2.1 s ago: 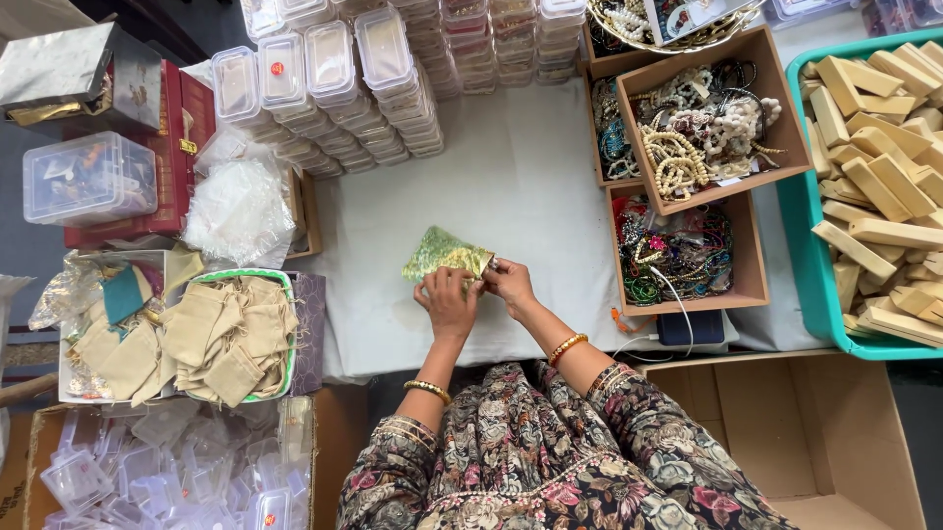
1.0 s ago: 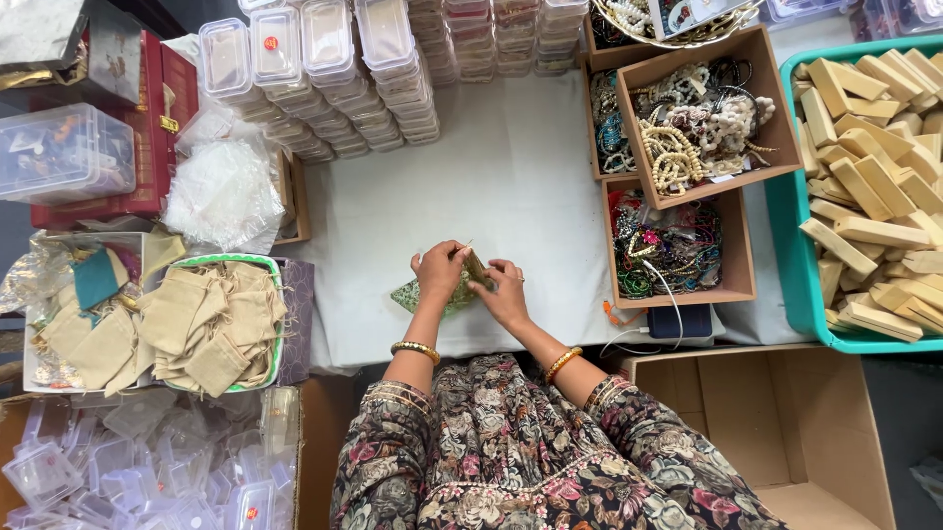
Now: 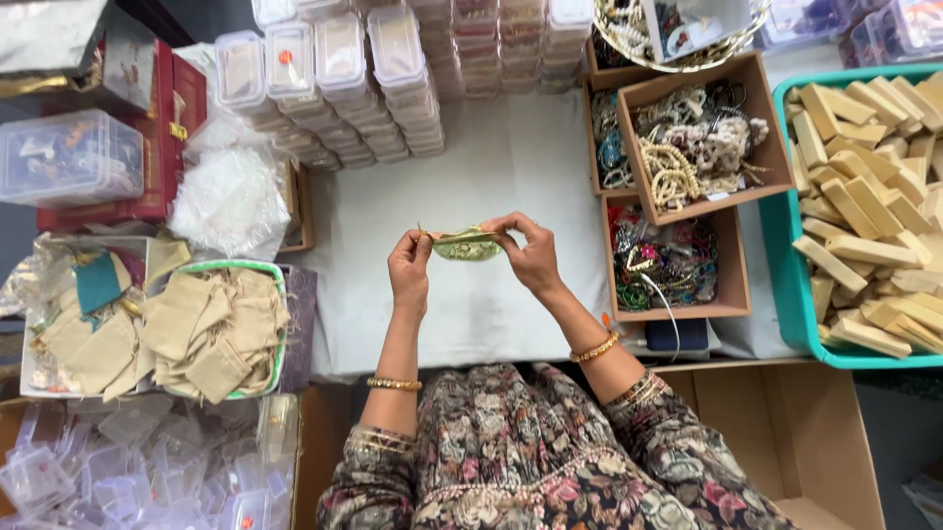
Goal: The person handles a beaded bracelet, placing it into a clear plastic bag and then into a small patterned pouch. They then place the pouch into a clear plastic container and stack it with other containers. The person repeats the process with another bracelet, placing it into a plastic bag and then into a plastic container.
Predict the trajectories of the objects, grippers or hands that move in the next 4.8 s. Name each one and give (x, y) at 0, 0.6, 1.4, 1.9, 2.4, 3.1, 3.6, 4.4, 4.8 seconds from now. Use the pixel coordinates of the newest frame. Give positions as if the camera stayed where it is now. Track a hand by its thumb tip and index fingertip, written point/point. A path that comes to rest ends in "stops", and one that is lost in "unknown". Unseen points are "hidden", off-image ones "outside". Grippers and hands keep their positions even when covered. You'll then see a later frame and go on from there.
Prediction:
green and gold patterned pouch: (467, 244) (469, 248) (467, 265) (467, 281) (469, 283) (456, 267) (434, 279) (420, 281) (412, 285)
left hand: (425, 228)/(435, 232) (426, 222)/(429, 215) (450, 282)/(442, 270) (450, 292)/(446, 288) (458, 287)/(433, 272) (496, 390)/(500, 378) (417, 280)/(411, 264) (374, 277)/(381, 261) (371, 263)/(385, 270)
right hand: (490, 229)/(489, 226) (475, 238)/(477, 234) (483, 274)/(487, 266) (481, 281)/(490, 277) (484, 277)/(496, 255) (477, 270)/(463, 255) (440, 279)/(433, 264) (421, 297)/(424, 266) (405, 325)/(406, 283)

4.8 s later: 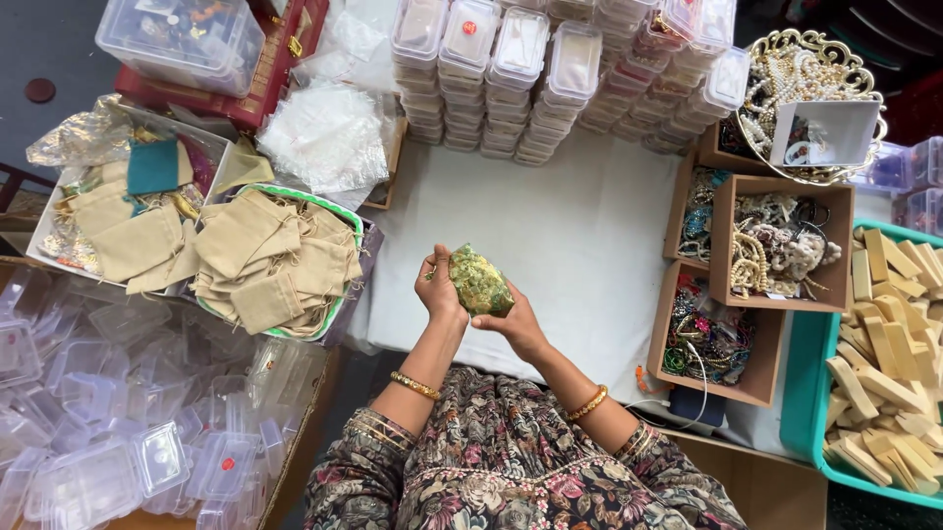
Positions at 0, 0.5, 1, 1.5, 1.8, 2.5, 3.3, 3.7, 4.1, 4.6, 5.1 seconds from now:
green and gold patterned pouch: (479, 281) (489, 277) (483, 284) (471, 288) (465, 289) (470, 263) (456, 267) (471, 269) (477, 270) (464, 264) (518, 270)
clear plastic lidded container: hidden hidden hidden hidden hidden hidden (218, 348) (220, 347) (232, 339) (170, 354) (160, 349)
left hand: (442, 245)/(449, 257) (479, 290)/(469, 251) (474, 290)/(468, 276) (466, 297)/(456, 268) (456, 305)/(441, 274) (243, 386)/(248, 382) (292, 404)/(294, 402) (233, 368)/(212, 362) (244, 366)/(234, 366) (153, 386)/(155, 380) (174, 374)/(169, 366)
right hand: (470, 318)/(476, 277) (496, 290)/(491, 275) (486, 293)/(485, 276) (473, 300)/(469, 286) (470, 298)/(467, 284) (476, 271)/(473, 256) (463, 273)/(463, 261) (477, 273)/(480, 262) (482, 274)/(487, 264) (470, 270)/(472, 258) (523, 278)/(524, 264)

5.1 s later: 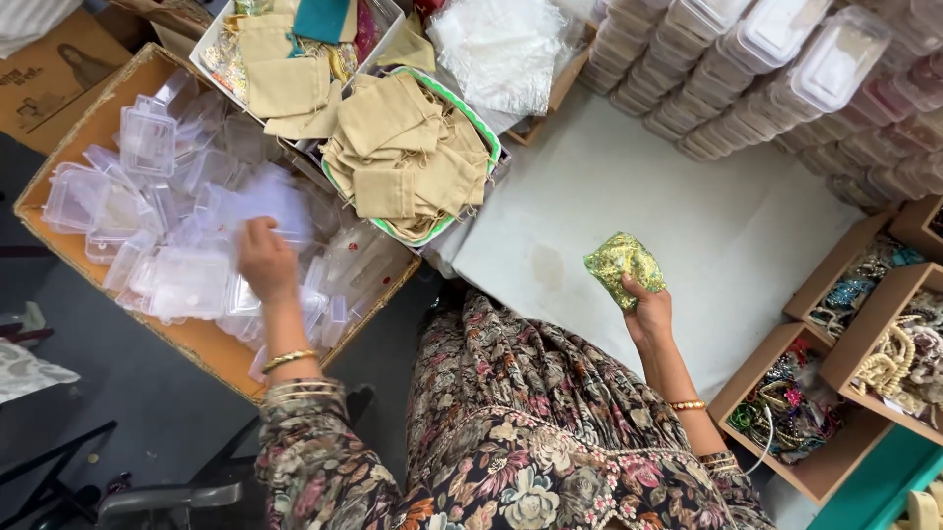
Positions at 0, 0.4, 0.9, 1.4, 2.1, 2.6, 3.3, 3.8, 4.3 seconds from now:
green and gold patterned pouch: (623, 268) (629, 278) (666, 281) (696, 302) (649, 285) stops
clear plastic lidded container: (273, 206) (328, 239) (463, 176) (692, 288) (651, 271) (653, 274) (666, 282) (655, 290) (647, 289)
left hand: (273, 233)/(272, 224) (315, 254)/(312, 240) (403, 209)/(400, 200) (684, 248)/(691, 243) (630, 299)/(666, 266) (625, 291)/(650, 271) (636, 261)/(639, 224) (620, 311)/(630, 298) (616, 312)/(625, 300)
right hand: (625, 277)/(630, 264) (630, 286)/(634, 272) (664, 290)/(672, 274) (688, 309)/(707, 300) (635, 291)/(659, 273) (655, 308)/(663, 284) (703, 288)/(748, 260) (664, 339)/(668, 314) (653, 320)/(665, 313)

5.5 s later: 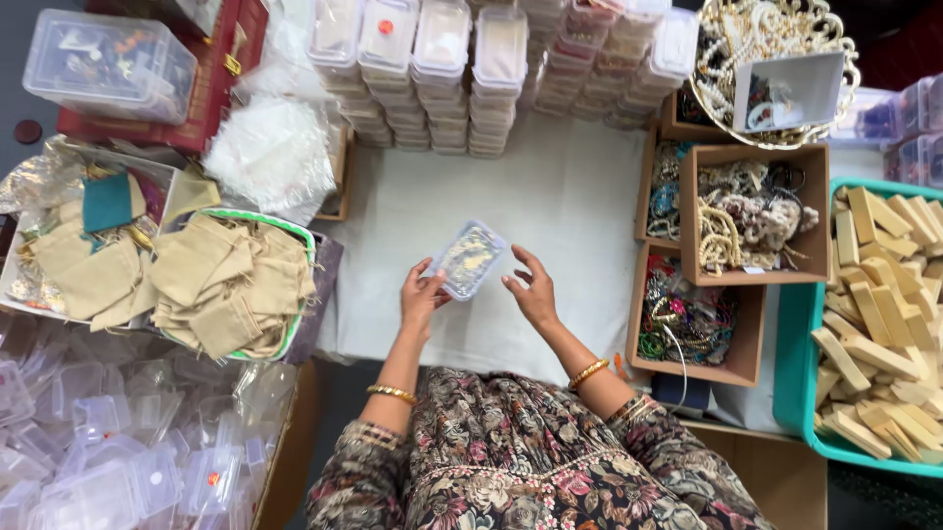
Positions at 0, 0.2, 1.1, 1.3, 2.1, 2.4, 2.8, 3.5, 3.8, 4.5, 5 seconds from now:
green and gold patterned pouch: (469, 259) (380, 221) (331, 26) (360, 37) (333, 19) hidden hidden hidden hidden hidden hidden
clear plastic lidded container: (469, 259) (380, 221) (330, 25) (360, 37) (335, 16) hidden hidden hidden hidden hidden hidden
left hand: (442, 274)/(430, 262) (361, 248)/(354, 238) (331, 55)/(311, 34) (360, 66)/(345, 49) (303, 86)/(291, 64) (373, 206)/(372, 188) (376, 287)/(363, 260) (284, 333)/(272, 321) (287, 290)/(263, 275) (284, 250)/(276, 245) (316, 229)/(303, 203)
right hand: (503, 278)/(516, 244) (496, 290)/(504, 257) (487, 320)/(491, 257) (487, 321)/(490, 256) (490, 322)/(494, 260) (483, 324)/(486, 261) (483, 319)/(486, 259) (488, 307)/(486, 263) (489, 307)/(488, 264) (495, 309)/(491, 264) (498, 309)/(489, 266)

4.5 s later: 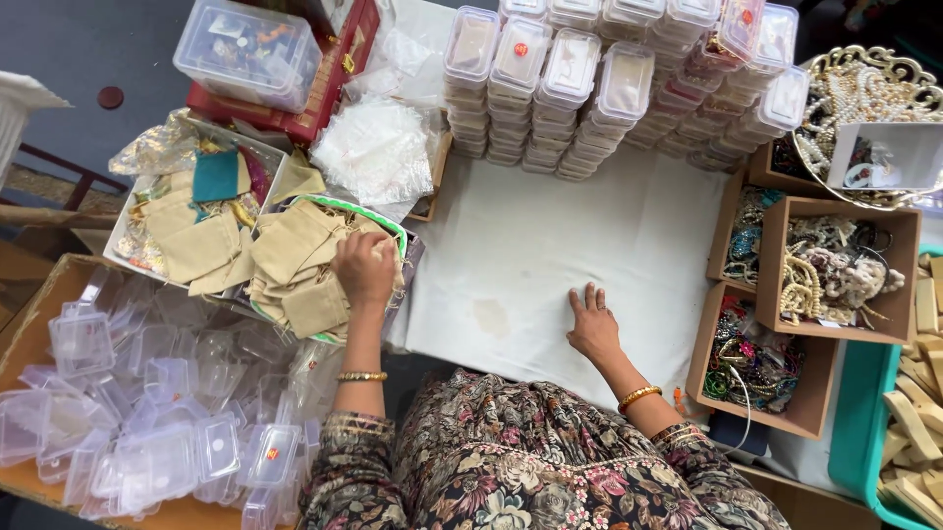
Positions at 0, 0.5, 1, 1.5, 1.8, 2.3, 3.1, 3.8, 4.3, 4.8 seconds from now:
left hand: (392, 245)/(385, 240) (418, 230)/(410, 204) (407, 243)/(403, 224) (204, 285)/(213, 289) (187, 325)/(202, 332) (434, 249)/(419, 226) (514, 344)/(543, 318) (525, 399)/(523, 396) (525, 406)/(528, 405) (533, 395)/(536, 394)
right hand: (572, 334)/(574, 289) (576, 335)/(572, 290) (576, 334)/(571, 291) (571, 335)/(569, 288) (567, 335)/(570, 288) (564, 335)/(577, 290) (555, 350)/(566, 308) (573, 366)/(569, 325) (576, 372)/(568, 330) (572, 365)/(566, 328)

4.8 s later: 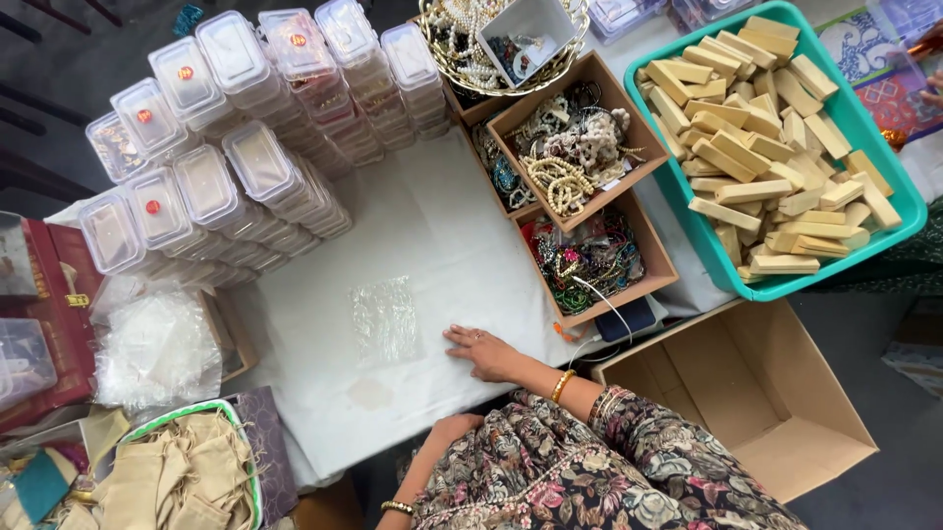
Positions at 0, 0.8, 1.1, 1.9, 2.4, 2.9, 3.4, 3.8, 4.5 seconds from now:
cream beaded strand: (560, 184) (550, 184) (556, 183) (497, 261) (479, 278) (432, 328) (407, 311) (466, 331) (460, 349)
left hand: (477, 414)/(480, 410) (429, 382)/(426, 364) (438, 367)/(435, 344) (471, 312)/(480, 307) (405, 319)/(416, 328) (398, 293)/(398, 265) (347, 312)/(363, 286) (454, 346)/(467, 350) (468, 366)/(466, 346)
right hand: (473, 376)/(445, 351) (564, 192)/(556, 178) (572, 183)/(565, 180) (527, 208)/(528, 202) (534, 215)/(535, 204) (455, 334)/(455, 324) (462, 346)/(466, 342) (471, 312)/(467, 306) (469, 334)/(462, 327)

